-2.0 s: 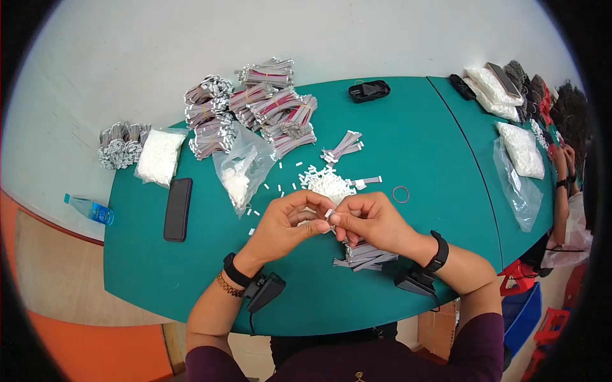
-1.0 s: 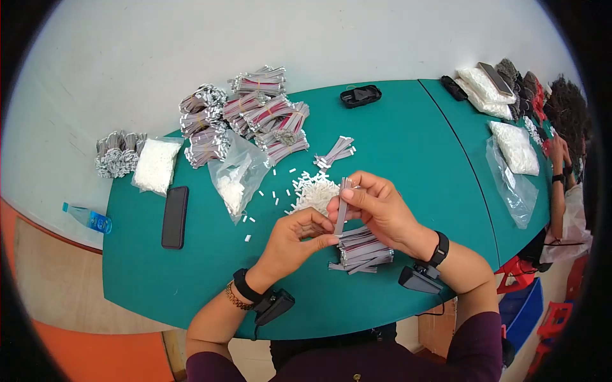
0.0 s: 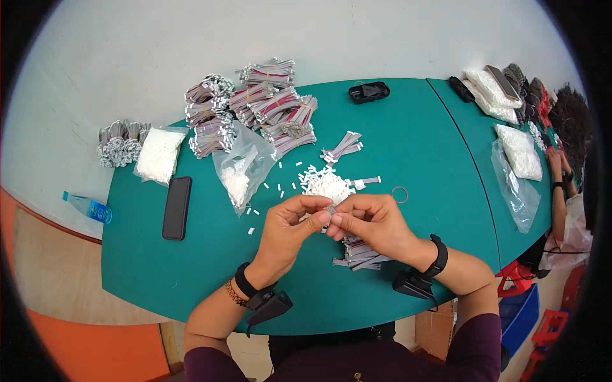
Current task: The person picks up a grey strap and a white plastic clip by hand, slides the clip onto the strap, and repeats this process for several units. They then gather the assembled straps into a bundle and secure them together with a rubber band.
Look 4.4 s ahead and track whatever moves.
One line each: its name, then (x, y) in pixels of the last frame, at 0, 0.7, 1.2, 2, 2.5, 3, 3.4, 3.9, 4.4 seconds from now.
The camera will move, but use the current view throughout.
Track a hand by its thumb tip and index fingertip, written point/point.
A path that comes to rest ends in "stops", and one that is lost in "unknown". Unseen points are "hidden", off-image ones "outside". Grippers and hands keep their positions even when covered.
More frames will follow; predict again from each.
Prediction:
grey ribbon strap: (330, 214) (330, 219) (330, 220) (345, 207) (345, 207) (339, 213) (338, 213) (333, 218) (332, 222)
left hand: (326, 214)/(330, 205) (328, 216)/(332, 211) (328, 217)/(328, 215) (306, 219)/(309, 210) (312, 219)/(312, 212) (317, 212)/(323, 202) (315, 211)/(326, 200) (316, 211)/(328, 206) (321, 214)/(329, 207)
right hand: (337, 218)/(333, 223) (337, 219)/(334, 227) (335, 223)/(332, 229) (347, 204)/(343, 209) (346, 204)/(343, 211) (342, 213)/(338, 219) (342, 213)/(338, 220) (338, 220)/(335, 228) (336, 226)/(334, 232)

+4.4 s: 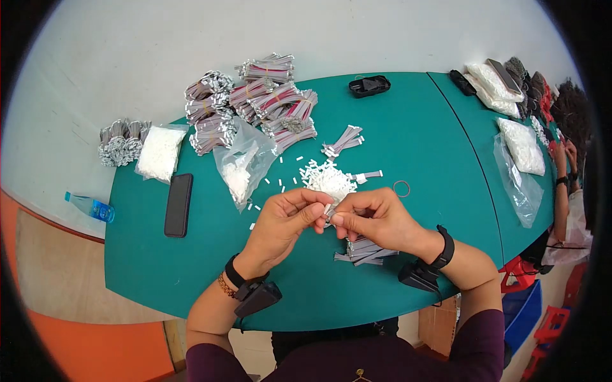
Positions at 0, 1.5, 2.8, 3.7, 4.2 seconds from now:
grey ribbon strap: (333, 216) (336, 218) (341, 228) (340, 227) (340, 223)
small white plastic clip: (326, 209) (331, 215) (331, 220) (330, 217) (329, 211)
left hand: (321, 208)/(330, 201) (328, 214)/(336, 204) (327, 223)/(333, 212) (326, 222)/(335, 210) (324, 214)/(331, 205)

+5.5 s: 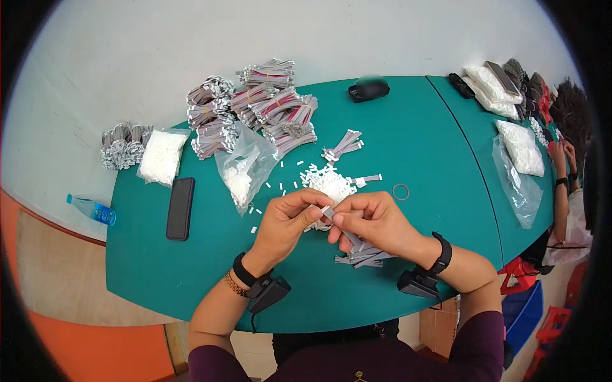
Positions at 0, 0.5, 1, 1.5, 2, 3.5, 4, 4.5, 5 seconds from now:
grey ribbon strap: (344, 229) (345, 225) (345, 227) (345, 234) (327, 222) hidden (258, 254) stops
small white plastic clip: (325, 209) (325, 209) (326, 208) (330, 216) hidden hidden (238, 256) stops
left hand: (321, 210)/(330, 204) (320, 211)/(330, 203) (321, 210)/(326, 200) (327, 218)/(335, 209) (326, 214)/(323, 209) (293, 261)/(295, 250) (334, 253)/(337, 242) (337, 261)/(341, 252) (370, 248)/(368, 236)
right hand: (337, 217)/(333, 225) (341, 211)/(335, 217) (337, 215)/(332, 223) (335, 224)/(332, 235) (333, 226)/(337, 237) (380, 244)/(385, 240) (377, 245)/(377, 239) (376, 248)/(375, 241) (381, 243)/(377, 247)

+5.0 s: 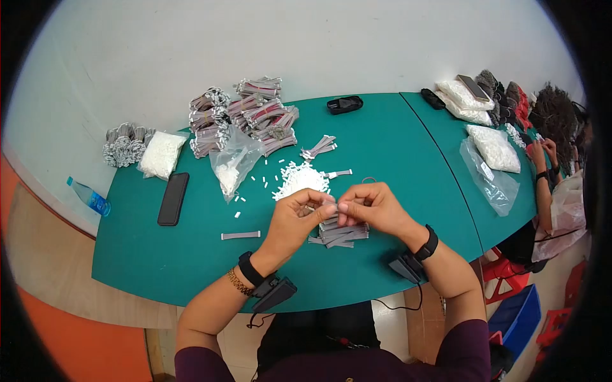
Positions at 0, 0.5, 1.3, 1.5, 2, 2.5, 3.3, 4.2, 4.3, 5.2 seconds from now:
grey ribbon strap: (338, 210) (336, 210) (334, 215) (332, 217) (332, 214) (332, 215) (331, 214) (325, 218) (323, 216) (321, 193)
left hand: (333, 209)/(332, 201) (329, 208)/(330, 203) (319, 207)/(324, 204) (318, 206)/(320, 204) (317, 204)/(321, 204) (318, 205)/(319, 206) (319, 204)/(321, 203) (315, 204)/(316, 203) (311, 198)/(313, 196) (318, 176)/(320, 181)
right hand: (342, 205)/(341, 211) (338, 207)/(331, 218) (332, 206)/(326, 212) (330, 208)/(323, 213) (331, 207)/(323, 208) (332, 207)/(323, 210) (332, 208)/(323, 210) (320, 209)/(314, 213) (316, 205)/(312, 212) (322, 185)/(321, 195)

